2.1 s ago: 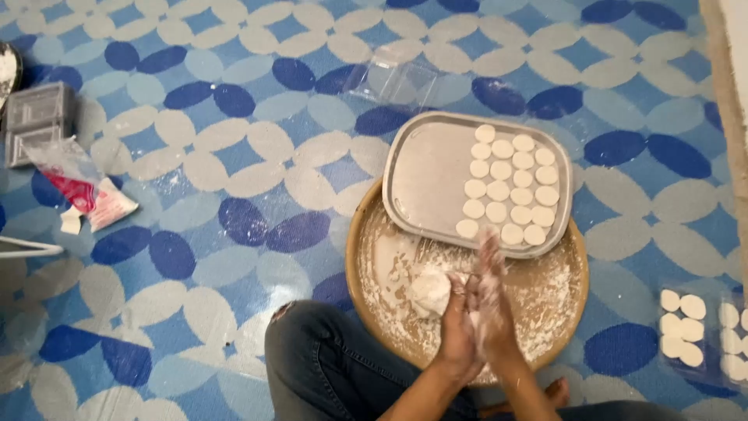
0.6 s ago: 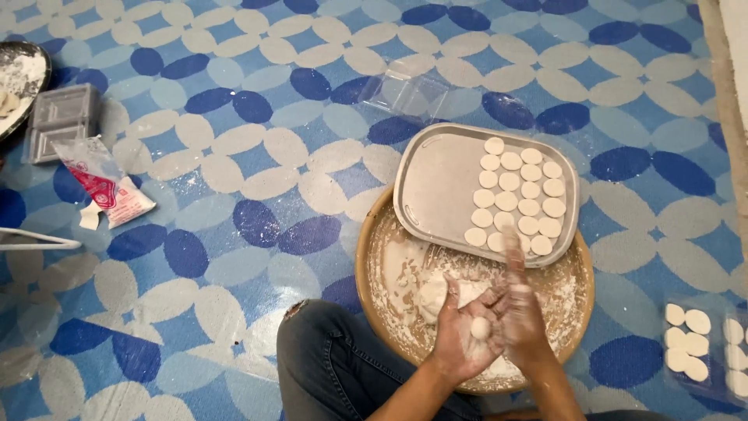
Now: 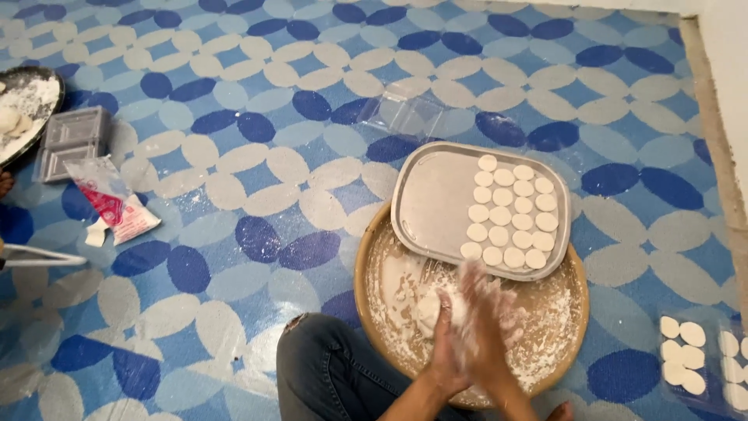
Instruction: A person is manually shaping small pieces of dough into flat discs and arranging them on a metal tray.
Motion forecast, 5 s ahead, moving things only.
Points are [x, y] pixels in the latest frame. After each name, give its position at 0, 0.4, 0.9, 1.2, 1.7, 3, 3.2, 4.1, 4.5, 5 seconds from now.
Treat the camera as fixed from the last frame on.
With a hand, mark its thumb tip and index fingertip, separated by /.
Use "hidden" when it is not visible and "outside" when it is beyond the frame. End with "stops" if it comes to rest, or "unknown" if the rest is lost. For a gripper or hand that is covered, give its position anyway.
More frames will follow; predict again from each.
small white dough piece: hidden hidden hidden hidden [480, 339] [470, 344] [474, 340] [490, 337] [487, 344] [454, 318]
left hand: [444, 297]/[484, 293] [437, 299]/[462, 320] [425, 301]/[469, 296] [425, 300]/[469, 293] [473, 312]/[491, 293] [453, 298]/[482, 290] [448, 287]/[483, 283] [465, 302]/[507, 300] [477, 307]/[500, 288] [430, 281]/[459, 279]
right hand: [456, 326]/[471, 272] [448, 320]/[468, 271] [443, 321]/[464, 281] [432, 345]/[451, 312] [522, 287]/[516, 253] [473, 308]/[487, 261] [515, 315]/[501, 262] [469, 305]/[501, 246] [529, 309]/[526, 247] [547, 331]/[525, 267]

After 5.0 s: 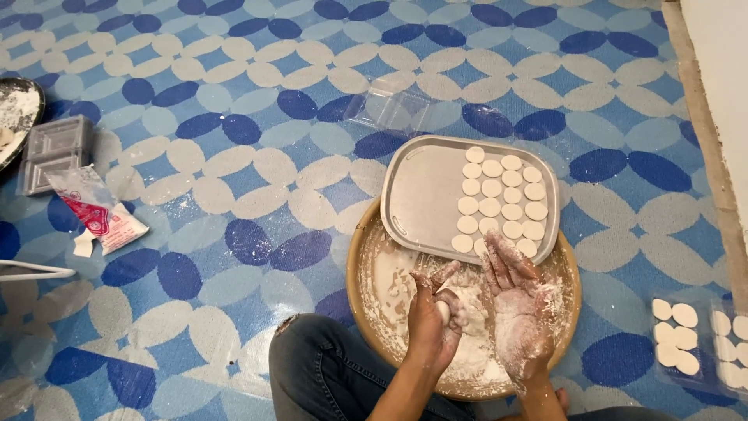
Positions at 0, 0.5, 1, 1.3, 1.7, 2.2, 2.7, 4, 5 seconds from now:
small white dough piece: [443, 312] [455, 333] [458, 341] [459, 346] [476, 355] [493, 373] hidden [463, 338] [456, 311]
left hand: [417, 277]/[447, 273] [418, 284]/[442, 267] [427, 286]/[466, 274] [434, 292]/[472, 280] [454, 303]/[500, 288] [457, 321]/[509, 308] [419, 331]/[469, 314] [473, 335]/[480, 325] [450, 312]/[445, 308]
right hand: [531, 322]/[508, 258] [462, 310]/[446, 258] [456, 298]/[455, 253] [486, 304]/[468, 243] [514, 319]/[499, 261] [529, 332]/[515, 275] [430, 368]/[435, 308] [491, 317]/[495, 295] [459, 327]/[455, 303]

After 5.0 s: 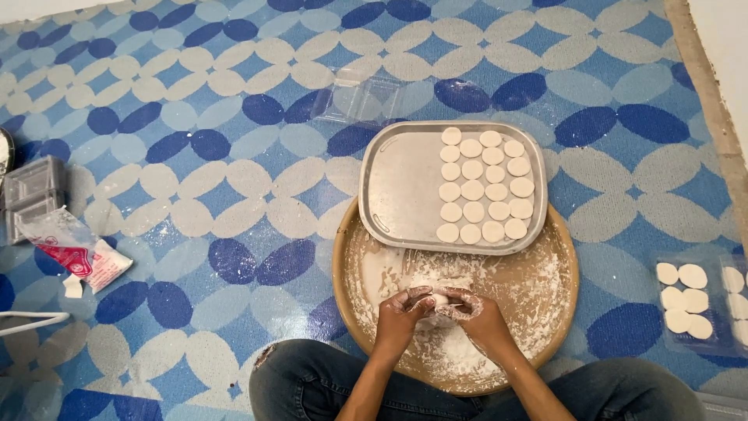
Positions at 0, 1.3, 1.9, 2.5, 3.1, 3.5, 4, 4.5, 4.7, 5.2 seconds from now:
left hand: [431, 305]/[428, 299] [445, 320]/[431, 289] [439, 316]/[425, 286] [441, 315]/[430, 297] [438, 308]/[421, 287] [439, 311]/[426, 289] [433, 312]/[426, 295] [427, 302]/[426, 295] stops
right hand: [445, 317]/[440, 292] [448, 309]/[454, 294] [445, 314]/[446, 281] [456, 292]/[448, 288] [444, 314]/[444, 289] [443, 313]/[441, 289] [449, 309]/[446, 292] [447, 317]/[443, 293] [449, 314]/[448, 288] [451, 312]/[452, 290]

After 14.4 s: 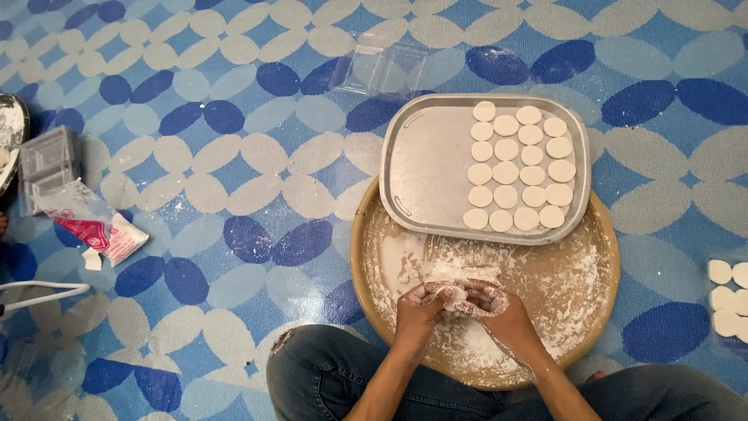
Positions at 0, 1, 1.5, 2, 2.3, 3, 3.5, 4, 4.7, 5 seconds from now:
small white dough piece: [453, 296] [461, 292] [465, 291] [431, 306] [431, 310] [434, 318] [431, 323] [450, 322] [438, 347] [431, 349]
left hand: [450, 294]/[450, 289] [456, 304]/[449, 286] [451, 300]/[447, 284] [409, 281]/[438, 269] [407, 282]/[449, 270] [392, 280]/[457, 275] [387, 286]/[444, 276] [390, 280]/[440, 267] [398, 294]/[453, 274] [384, 292]/[449, 271]
right hand: [468, 313]/[464, 286] [471, 310]/[472, 286] [477, 310]/[479, 289] [478, 341]/[478, 311] [468, 361]/[446, 317] [434, 365]/[438, 316] [453, 360]/[453, 308] [489, 312]/[454, 295] [462, 344]/[450, 315] [447, 380]/[445, 336]

